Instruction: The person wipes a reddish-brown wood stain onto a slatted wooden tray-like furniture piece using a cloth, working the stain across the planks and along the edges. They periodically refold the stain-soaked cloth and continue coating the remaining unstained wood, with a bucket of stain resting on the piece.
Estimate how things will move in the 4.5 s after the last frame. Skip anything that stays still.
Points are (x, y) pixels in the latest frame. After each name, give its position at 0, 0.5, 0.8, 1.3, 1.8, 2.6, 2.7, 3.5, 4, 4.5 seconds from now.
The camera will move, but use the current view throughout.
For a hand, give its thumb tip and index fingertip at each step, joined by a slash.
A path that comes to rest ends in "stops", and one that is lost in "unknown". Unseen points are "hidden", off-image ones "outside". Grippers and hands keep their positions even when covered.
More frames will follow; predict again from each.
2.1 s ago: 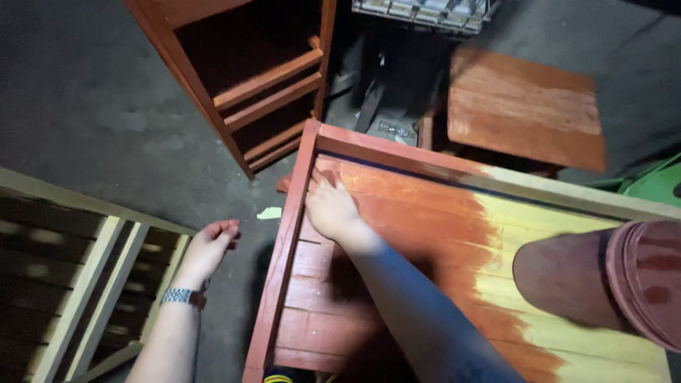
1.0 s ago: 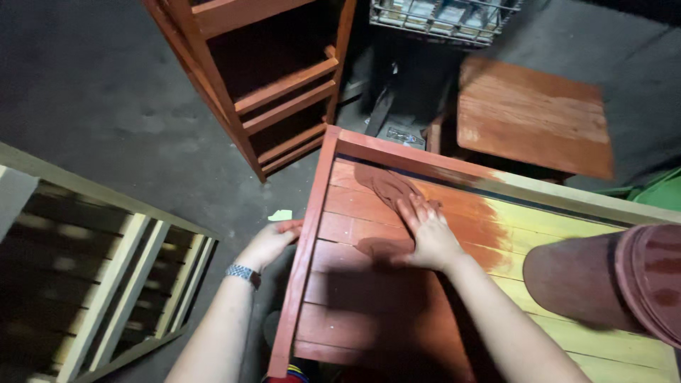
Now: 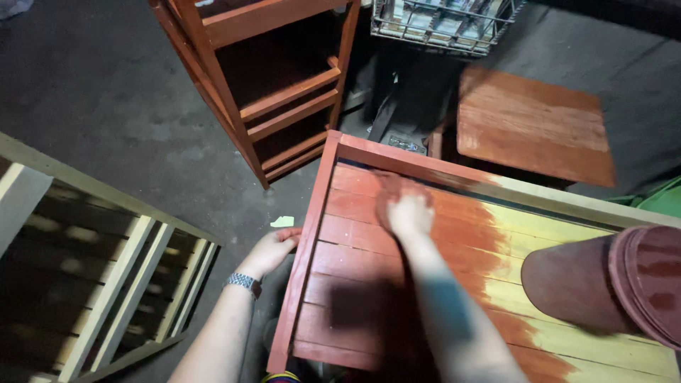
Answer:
reddish-brown stain-soaked cloth: (398, 196) (406, 221) (402, 252) (377, 237) (375, 229) (349, 201) (349, 203) (378, 192) (349, 181) (445, 206)
left hand: (298, 238)/(305, 232) (306, 204)/(307, 192) (356, 225)/(360, 206) (356, 234)/(354, 218) (291, 203)/(294, 194) (305, 247)/(307, 229) (302, 247)/(305, 233) stops
right hand: (394, 197)/(406, 182) (394, 259)/(408, 226) (410, 270)/(408, 234) (367, 265)/(378, 210) (361, 255)/(369, 211) (334, 235)/(333, 197) (344, 236)/(341, 202) (362, 214)/(377, 185) (341, 203)/(346, 176) (432, 216)/(451, 195)

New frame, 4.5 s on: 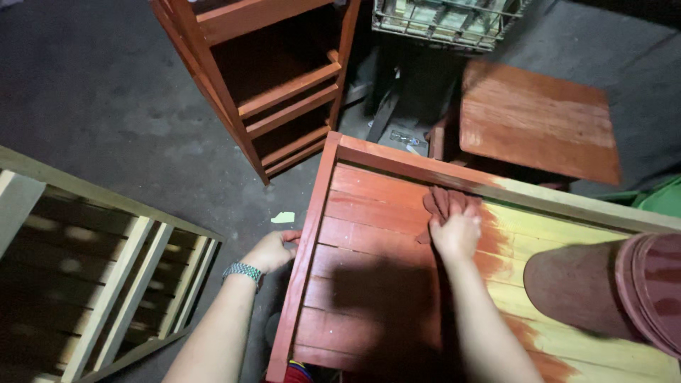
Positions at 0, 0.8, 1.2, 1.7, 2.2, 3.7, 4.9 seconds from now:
reddish-brown stain-soaked cloth: (447, 206) (409, 217) (456, 233) (352, 239) (456, 272) (341, 325) (493, 349)
left hand: (301, 251)/(306, 238) (301, 248)/(302, 237) (301, 245)/(303, 234) (299, 250)/(300, 237) (288, 253)/(296, 247) (268, 290)/(277, 287) (340, 320)/(344, 308)
right hand: (434, 217)/(454, 196) (396, 243)/(409, 216) (432, 250)/(451, 238) (349, 275)/(348, 247) (433, 296)/(449, 270) (332, 361)/(331, 327) (464, 370)/(486, 343)

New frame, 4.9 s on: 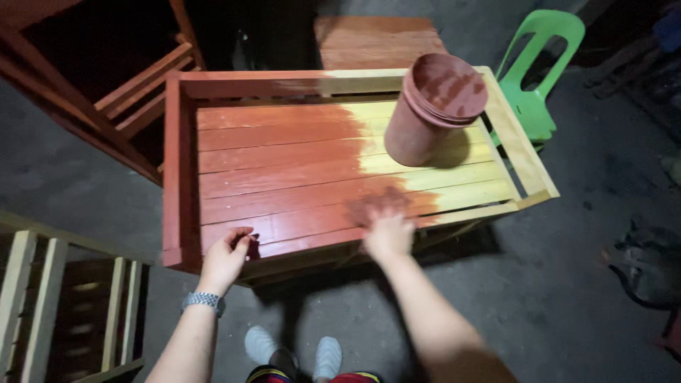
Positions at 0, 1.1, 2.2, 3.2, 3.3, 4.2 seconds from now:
reddish-brown stain-soaked cloth: (379, 206) (301, 189) (292, 167) (282, 133) (279, 129) (288, 169)
left hand: (246, 236)/(250, 229) (237, 188)/(247, 186) (268, 150)/(283, 150) (220, 128)/(190, 104) (218, 114)/(190, 87) (230, 206)/(226, 188)
right hand: (365, 234)/(373, 205) (305, 184)/(305, 169) (297, 178)/(289, 172) (330, 112)/(328, 95) (327, 110)/(323, 100) (359, 161)/(355, 157)

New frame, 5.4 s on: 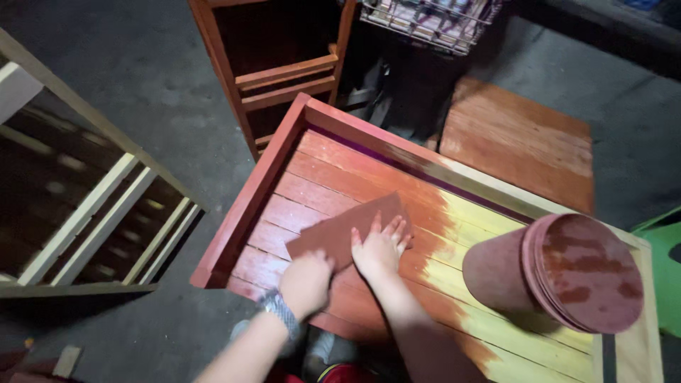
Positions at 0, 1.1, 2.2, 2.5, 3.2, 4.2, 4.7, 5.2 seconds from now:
reddish-brown stain-soaked cloth: (347, 232) (298, 203) (367, 195) (315, 173) (347, 193) (394, 228) (329, 183) (309, 195)
left hand: (319, 283)/(324, 273) (240, 177)/(243, 167) (256, 178)/(252, 168) (241, 181)/(241, 172) (225, 192)/(229, 184) (237, 200)/(243, 191) (200, 227)/(205, 215) (209, 223)/(214, 214)
right hand: (354, 231)/(382, 212) (275, 203)/(282, 167) (341, 205)/(373, 173) (299, 179)/(304, 142) (339, 184)/(346, 147) (412, 209)/(430, 188) (316, 171)/(320, 148) (296, 190)/(281, 177)

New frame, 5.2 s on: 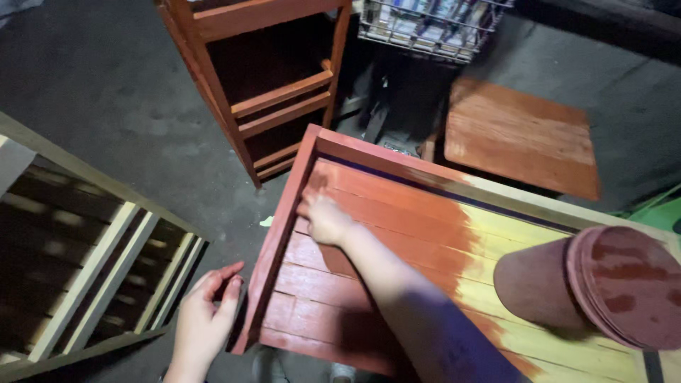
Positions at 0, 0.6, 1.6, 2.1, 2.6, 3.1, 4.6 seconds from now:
reddish-brown stain-soaked cloth: (328, 226) (400, 286) (406, 280) (362, 190) (353, 186) (328, 176) (319, 228)
left hand: (237, 281)/(238, 269) (390, 320)/(388, 290) (332, 297)/(330, 280) (235, 285)/(235, 267) (226, 250)/(231, 238) (219, 247)/(226, 236) (224, 255)/(229, 244)
right hand: (314, 222)/(296, 211) (427, 267)/(419, 227) (440, 268)/(407, 266) (358, 196)/(375, 188) (333, 197)/(359, 164) (324, 200)/(334, 169) (336, 230)/(319, 213)

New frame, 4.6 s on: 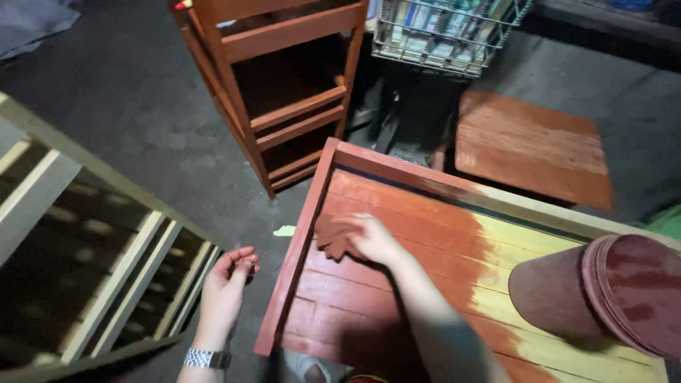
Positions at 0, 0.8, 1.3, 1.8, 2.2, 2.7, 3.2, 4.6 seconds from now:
reddish-brown stain-soaked cloth: (336, 236) (406, 306) (389, 318) (357, 324) (323, 315) (321, 332) (326, 329) (311, 325)
left hand: (247, 261)/(252, 252) (386, 309)/(389, 306) (369, 321)/(369, 308) (302, 345)/(308, 338) (288, 362)/(292, 353) (296, 370)/(299, 360) (277, 356)/(277, 342) outside/(265, 375)
right hand: (353, 238)/(336, 222) (426, 299)/(412, 282) (406, 303)/(401, 284) (359, 356)/(340, 313) (316, 334)/(285, 307) (334, 329)/(314, 335) (305, 321)/(310, 312) (310, 310)/(311, 302)

